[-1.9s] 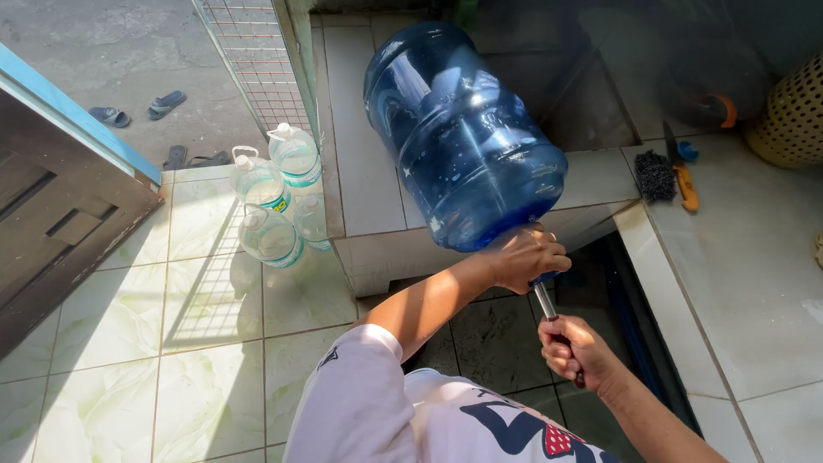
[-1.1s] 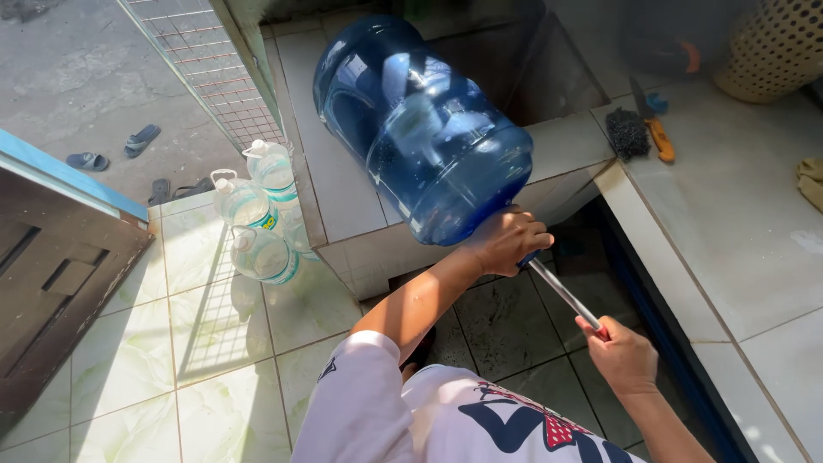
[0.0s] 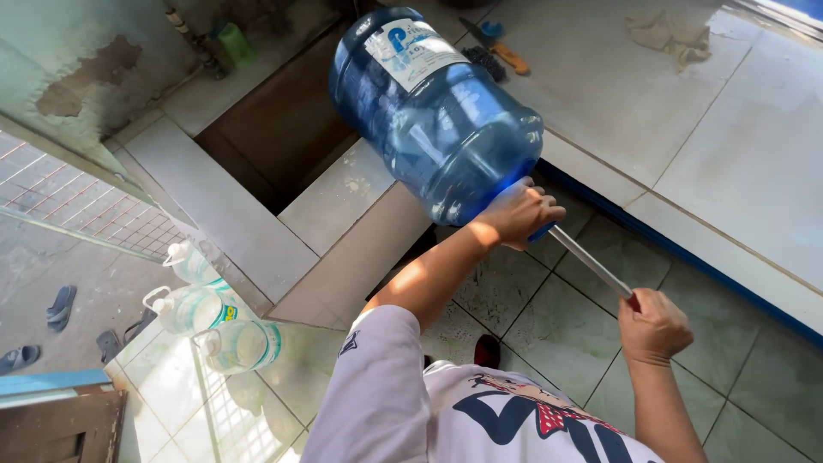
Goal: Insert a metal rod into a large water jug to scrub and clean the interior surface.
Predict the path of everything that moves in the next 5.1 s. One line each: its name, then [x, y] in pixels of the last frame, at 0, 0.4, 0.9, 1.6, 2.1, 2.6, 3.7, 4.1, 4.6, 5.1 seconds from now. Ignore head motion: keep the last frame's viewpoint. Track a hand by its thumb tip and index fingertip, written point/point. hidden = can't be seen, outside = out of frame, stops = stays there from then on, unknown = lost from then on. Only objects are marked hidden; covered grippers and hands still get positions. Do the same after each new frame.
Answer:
large blue water jug: [437, 116] [449, 117] [411, 140] [408, 114] [391, 123] [377, 130] [344, 143] [327, 154] [357, 151] [386, 141]
metal scrubbing rod with red handle: [581, 253] [578, 282] [543, 287] [546, 268] [561, 266] [553, 270] [527, 269] [515, 272] [558, 249] [572, 265]
left hand: [523, 236]/[549, 217] [530, 243]/[557, 236] [502, 264]/[526, 250] [490, 244]/[511, 234] [490, 237]/[509, 224] [490, 240]/[511, 221] [483, 229]/[488, 218] [456, 229]/[472, 221] [480, 238]/[498, 223] [496, 242]/[514, 233]
right hand: [625, 290]/[634, 300] [596, 324]/[614, 342] [560, 323]/[578, 336] [589, 304]/[609, 316] [618, 321]/[644, 338] [590, 331]/[609, 349] [562, 331]/[581, 354] [553, 338]/[570, 362] [615, 269]/[639, 291] [633, 299]/[657, 332]

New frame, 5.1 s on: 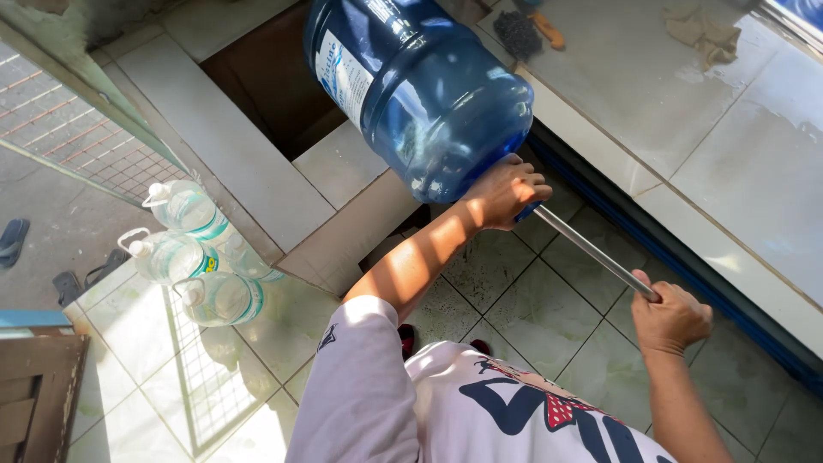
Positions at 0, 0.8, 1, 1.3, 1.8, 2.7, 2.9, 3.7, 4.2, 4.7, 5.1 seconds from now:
large blue water jug: [418, 90] [429, 77] [425, 83] [421, 85] [426, 85] [437, 75] [421, 86] [426, 76] [418, 73] [404, 83] [389, 93]
metal scrubbing rod with red handle: [579, 240] [533, 265] [562, 246] [546, 265] [555, 267] [569, 259] [553, 260] [539, 254] [541, 255] [540, 250] [564, 245]
left hand: [516, 209]/[537, 200] [516, 215]/[534, 207] [516, 214]/[535, 211] [517, 216]/[534, 209] [518, 222]/[532, 219] [510, 221]/[533, 208] [519, 214]/[540, 197] [521, 209]/[534, 199] [525, 199]/[540, 187] [511, 203]/[525, 192] [514, 199]/[534, 180]
right hand: [635, 276]/[652, 309] [542, 313]/[561, 342] [586, 277]/[603, 295] [560, 307]/[577, 327] [580, 312]/[596, 333] [625, 299]/[638, 325] [583, 312]/[599, 334] [565, 306]/[582, 329] [560, 314]/[576, 341] [564, 317]/[582, 343] [613, 312]/[628, 327]

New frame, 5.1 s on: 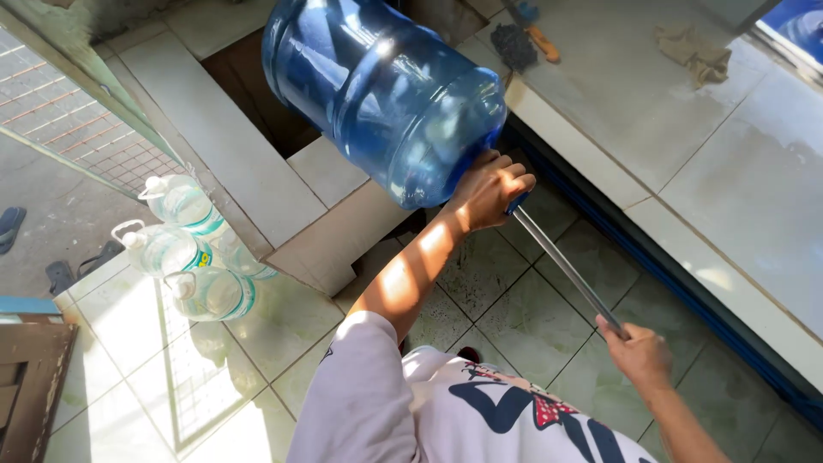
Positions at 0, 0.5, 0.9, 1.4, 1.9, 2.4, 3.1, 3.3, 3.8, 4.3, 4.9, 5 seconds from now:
large blue water jug: [385, 94] [374, 83] [395, 61] [394, 72] [403, 56] [393, 50] [387, 41] [402, 40] [376, 52] [401, 61] [391, 52] [395, 62]
metal scrubbing rod with red handle: [553, 253] [543, 239] [544, 233] [585, 205] [552, 218] [553, 195] [517, 219] [510, 228] [531, 225] [582, 201] [519, 237] [539, 230]
left hand: [505, 205]/[526, 188] [495, 190]/[511, 169] [489, 172]/[514, 154] [499, 169]/[514, 155] [480, 161]/[504, 148] [485, 141]/[493, 130] [470, 146]/[490, 123] [476, 146]/[490, 122] [486, 152]/[503, 132] [499, 159]/[516, 144] [487, 159]/[499, 129] [484, 155]/[508, 120]
right hand: [599, 322]/[614, 337] [589, 307]/[609, 336] [584, 311]/[598, 336] [696, 261]/[703, 286] [603, 287]/[624, 305] [640, 258]/[662, 259] [550, 303]/[565, 330] [549, 311]/[570, 342] [573, 304]/[590, 330] [694, 252]/[702, 265] [566, 315]/[581, 340] [588, 302]/[604, 320]

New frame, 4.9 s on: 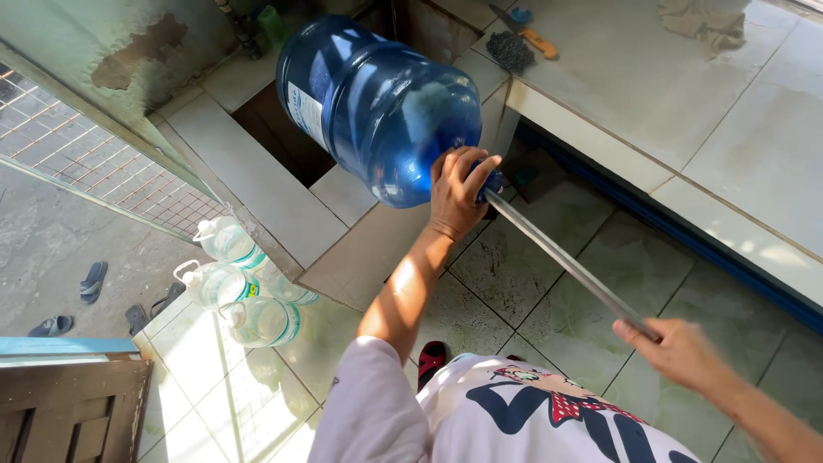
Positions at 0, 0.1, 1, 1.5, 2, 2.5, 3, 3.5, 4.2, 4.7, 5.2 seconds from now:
large blue water jug: [381, 111] [387, 118] [403, 102] [425, 92] [427, 91] [438, 86] [457, 103] [340, 151] [409, 156] [390, 159] [390, 154]
metal scrubbing rod with red handle: [553, 251] [571, 242] [584, 239] [561, 254] [574, 241] [542, 273] [543, 300] [446, 312] [432, 355] [451, 379] [449, 351]
left hand: [494, 185]/[497, 156] [492, 182]/[505, 145] [514, 171]/[520, 155] [515, 168]/[517, 153] [534, 176]/[542, 162] [530, 200]/[541, 186] [525, 235]/[556, 218] [410, 277]/[422, 262] [407, 326]/[430, 324] [412, 315]/[425, 314] [421, 315]/[440, 307]
right hand: [620, 328]/[646, 353] [640, 313]/[665, 329] [654, 309]/[681, 333] [621, 340]/[649, 369] [626, 301]/[652, 315] [562, 330]/[574, 360] [553, 367]/[564, 400] [486, 374]/[499, 390] [423, 383]/[428, 411] [441, 438]/outside [436, 387]/[437, 409]

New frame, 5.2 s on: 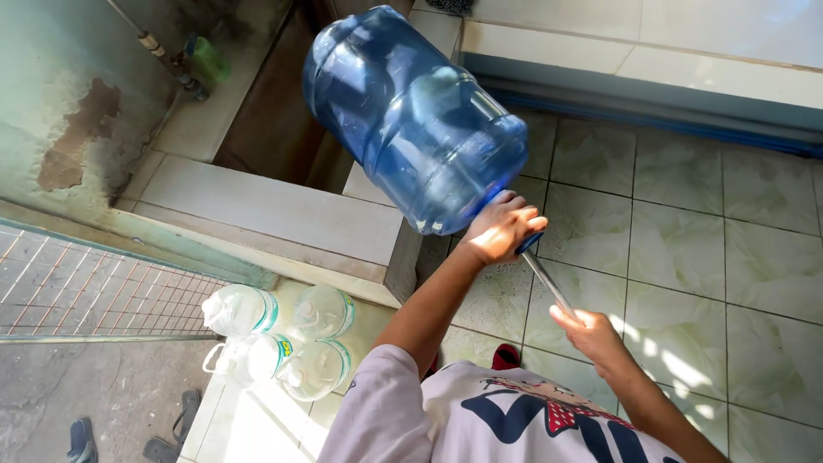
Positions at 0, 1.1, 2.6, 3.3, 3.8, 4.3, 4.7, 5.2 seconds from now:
large blue water jug: [415, 121] [400, 116] [376, 136] [378, 132] [369, 120] [375, 119] [350, 153] [347, 148]
metal scrubbing rod with red handle: [543, 277] [579, 237] [544, 271] [599, 229] [579, 227] [536, 251] [546, 256] [568, 222]
left hand: [517, 249]/[536, 228] [513, 221]/[527, 204] [492, 230]/[516, 194] [501, 225]/[518, 206] [491, 212]/[505, 199] [494, 228]/[513, 210] [499, 216]/[512, 201] [486, 228]/[500, 206]
right hand: [553, 311]/[562, 330] [639, 258]/[661, 290] [576, 319]/[590, 333] [690, 245]/[707, 271] [683, 252]/[700, 278] [560, 284]/[585, 307] [574, 289]/[592, 304] [648, 223]/[674, 242]

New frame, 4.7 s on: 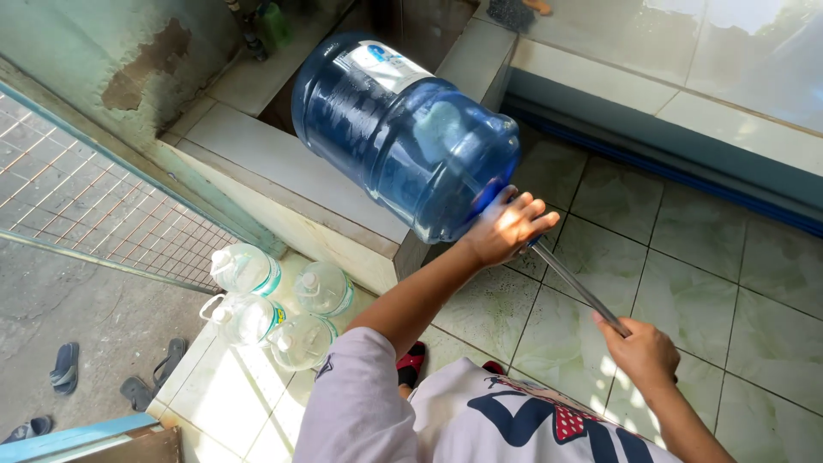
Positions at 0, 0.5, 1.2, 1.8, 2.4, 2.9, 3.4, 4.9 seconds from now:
large blue water jug: [406, 136] [403, 132] [410, 128] [423, 125] [404, 136] [399, 127] [435, 126] [460, 84]
metal scrubbing rod with red handle: [568, 279] [598, 251] [570, 268] [601, 246] [545, 289] [528, 266] [537, 269] hidden
left hand: [534, 228]/[552, 214] [517, 238]/[536, 219] [533, 213]/[549, 198] [526, 235]/[547, 213] [518, 229]/[525, 221] [516, 227]/[524, 221] [520, 245]/[538, 232] [502, 169]/[492, 123]
right hand: [591, 317]/[605, 336] [679, 269]/[702, 293] [607, 322]/[619, 340] [672, 261]/[691, 294] [569, 339]/[599, 367] [546, 302]/[565, 325] [546, 291]/[561, 306] [490, 114]/[502, 152]

